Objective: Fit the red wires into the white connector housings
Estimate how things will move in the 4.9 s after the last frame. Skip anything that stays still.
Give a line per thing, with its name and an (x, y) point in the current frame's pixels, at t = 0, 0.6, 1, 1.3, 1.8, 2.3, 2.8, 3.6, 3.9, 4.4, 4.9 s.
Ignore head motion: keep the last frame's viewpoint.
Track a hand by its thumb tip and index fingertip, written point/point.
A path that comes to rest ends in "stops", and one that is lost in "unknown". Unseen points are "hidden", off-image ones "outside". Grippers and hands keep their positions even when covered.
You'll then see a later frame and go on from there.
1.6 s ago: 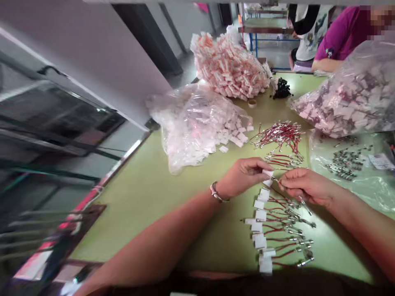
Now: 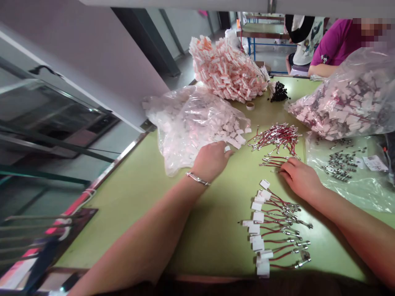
white connector housing: (227, 149) (264, 169) (265, 170) (265, 172) (268, 176) (270, 176) (270, 179) (265, 183) stops
red wire with metal terminals: (282, 168) (278, 177) (279, 178) (284, 187) (286, 190) (287, 189) (286, 191) (282, 198) (282, 198) (282, 198) hidden
white connector housing: hidden hidden hidden hidden hidden hidden (237, 144) (238, 146) (238, 149) (262, 164) (266, 172)
left hand: (232, 151)/(228, 152) (267, 173)/(267, 167) (268, 174)/(268, 169) (267, 174)/(267, 169) (269, 179)/(271, 175) (270, 178)/(271, 174) (261, 164)/(263, 158) (240, 150)/(240, 144) (240, 150)/(242, 147) (264, 168)/(266, 161) (268, 175)/(266, 171)
right hand: (284, 171)/(284, 173) (279, 178)/(279, 184) (278, 180)/(283, 188) (276, 182)/(282, 192) (275, 186)/(281, 194) (275, 183)/(281, 191) (275, 187)/(282, 196) (282, 166)/(281, 169) (283, 167)/(282, 169) (280, 173)/(278, 177) (284, 173)/(284, 179)

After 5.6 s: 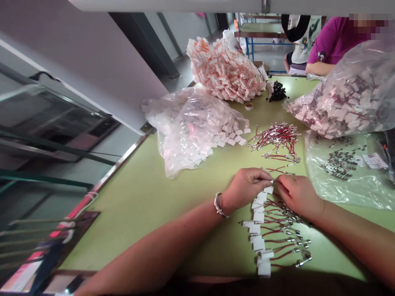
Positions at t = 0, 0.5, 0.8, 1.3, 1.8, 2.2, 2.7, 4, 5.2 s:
red wire with metal terminals: (277, 183) (277, 179) (279, 177) (279, 193) (280, 197) (280, 197) (280, 197) hidden hidden
white connector housing: hidden hidden (243, 142) (243, 142) (248, 152) (247, 149) (264, 169) (268, 181) (270, 218)
red wire with metal terminals: (279, 171) (279, 171) (279, 171) (279, 171) (276, 170) (277, 168) (281, 174) (277, 183) (289, 221)
left hand: (274, 183)/(273, 183) (273, 181)/(271, 179) (270, 178)/(270, 176) (265, 171)/(266, 171) (252, 154)/(251, 154) (248, 151)/(247, 140) (265, 172)/(267, 161) (272, 186)/(272, 182) (244, 154)/(246, 155)
right hand: (278, 183)/(280, 189) (280, 179)/(281, 186) (280, 176)/(280, 180) (275, 189)/(278, 195) (279, 169)/(279, 172) (283, 170)/(282, 171) (281, 175)/(278, 179) (279, 181)/(279, 187) (279, 171)/(281, 176)

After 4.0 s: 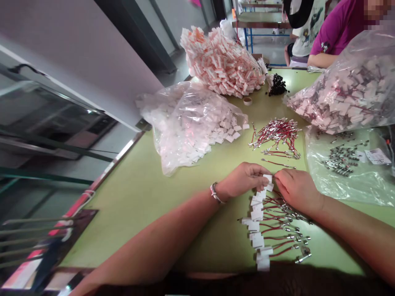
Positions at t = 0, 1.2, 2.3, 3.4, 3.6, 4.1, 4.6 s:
white connector housing: (267, 178) (268, 215) stops
red wire with metal terminals: (276, 180) (288, 218) (288, 218) (288, 218) (288, 218) hidden hidden
white connector housing: hidden (249, 150) (263, 166) (265, 191) stops
red wire with metal terminals: (277, 164) (281, 165) (279, 168) (283, 198) (283, 198) hidden hidden
white connector housing: hidden hidden hidden (236, 131) (233, 135) (252, 156) (257, 160)
red wire with metal terminals: hidden (276, 154) (276, 154) (276, 154) (276, 154) (275, 161) (274, 169)
left hand: (271, 183)/(271, 179) (243, 151)/(245, 152) (264, 171)/(266, 157) (241, 138)/(243, 137) (238, 139)/(241, 135) (257, 159)/(258, 152) (260, 165)/(263, 157)
right hand: (278, 179)/(278, 185) (278, 168)/(281, 173) (280, 169)/(278, 171) (284, 165)/(280, 166) (280, 157)/(279, 158) (278, 163)/(278, 165) (275, 171)/(275, 178)

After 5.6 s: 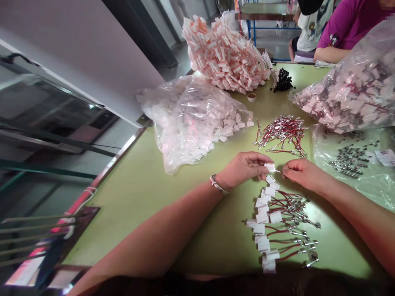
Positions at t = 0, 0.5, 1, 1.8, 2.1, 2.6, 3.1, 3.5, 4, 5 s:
white connector housing: (270, 168) (270, 167) (270, 171) (269, 181) (269, 181) (269, 181) (269, 181) (269, 181) (269, 181) hidden
red wire with metal terminals: (283, 173) (283, 173) (281, 175) (285, 192) (285, 192) hidden hidden hidden hidden hidden
white connector housing: hidden hidden hidden hidden hidden (220, 155) (216, 156) (238, 150) (264, 162) (268, 169)
red wire with metal terminals: hidden hidden hidden hidden (309, 139) (305, 150) (296, 163) (286, 163) (282, 170) (283, 174)
red wire with metal terminals: (282, 150) (282, 150) (282, 150) (276, 159) (280, 159) stops
left hand: (271, 171)/(272, 165) (271, 171)/(272, 165) (275, 172)/(272, 169) (229, 140)/(231, 137) (232, 137)/(235, 138) (218, 141)/(223, 141) (215, 161)/(217, 158) (242, 153)/(241, 153) (265, 163)/(267, 158) (270, 171)/(270, 166)
right hand: (283, 174)/(284, 181) (283, 175)/(285, 181) (276, 172)/(279, 179) (284, 157)/(284, 162) (307, 134)/(311, 139) (297, 149)/(298, 148) (287, 160)/(291, 166) (284, 164)/(288, 172) (278, 171)/(281, 179) (278, 175)/(283, 181)

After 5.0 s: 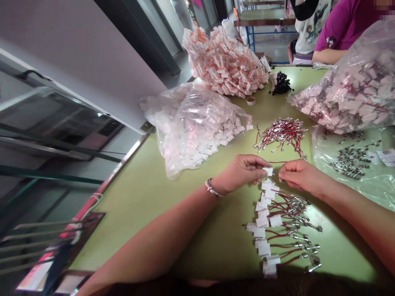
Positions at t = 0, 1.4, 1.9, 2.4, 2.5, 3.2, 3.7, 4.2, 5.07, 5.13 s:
white connector housing: (268, 172) (270, 186) (270, 186) (270, 186) (270, 186) (270, 186) hidden hidden hidden hidden
red wire with metal terminals: (283, 177) (287, 191) (287, 191) (287, 191) (287, 191) hidden hidden hidden hidden hidden
white connector housing: hidden (233, 136) (236, 142) (258, 158) (258, 159) (264, 166) (265, 165) (272, 175) (272, 186) (272, 186)
red wire with metal terminals: (278, 162) (283, 160) (290, 158) (279, 166) (279, 167) (281, 174) (280, 174) (283, 176) (289, 185) (289, 185)
left hand: (270, 174)/(270, 169) (237, 140)/(239, 141) (241, 143)/(243, 144) (262, 160)/(264, 148) (264, 161)/(265, 151) (266, 168)/(269, 163) (270, 168)/(269, 163) (274, 178)/(275, 178) (293, 154)/(305, 144) (290, 155)/(305, 143)
right hand: (278, 178)/(283, 184) (282, 162)/(282, 164) (286, 157)/(290, 163) (280, 169)/(280, 175) (279, 170)/(278, 176) (277, 177)/(279, 184) (277, 173)/(280, 181) (282, 174)/(285, 180) (302, 151)/(300, 153) (299, 151)/(297, 153)

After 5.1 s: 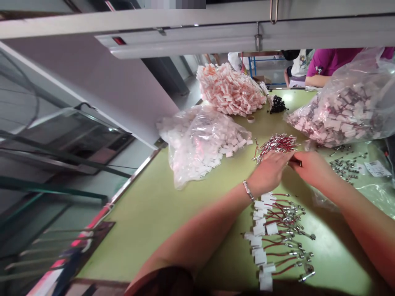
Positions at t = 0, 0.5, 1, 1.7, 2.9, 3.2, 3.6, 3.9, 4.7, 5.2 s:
red wire with metal terminals: hidden (273, 160) (267, 156) (278, 167) (281, 176) (281, 176) (281, 176) (281, 176) hidden hidden
red wire with metal terminals: hidden hidden hidden hidden (268, 158) (275, 156) (283, 168) (275, 161) (281, 170) (282, 174)
left hand: (283, 167)/(296, 155) (273, 164)/(275, 166) (269, 155)/(271, 154) (282, 167)/(280, 172) (276, 154)/(276, 163) (273, 152)/(277, 153) (282, 170)/(286, 171) (278, 164)/(279, 167) (284, 172)/(285, 176) (284, 175)/(284, 181)
right hand: (292, 163)/(290, 164) (304, 154)/(300, 157) unknown

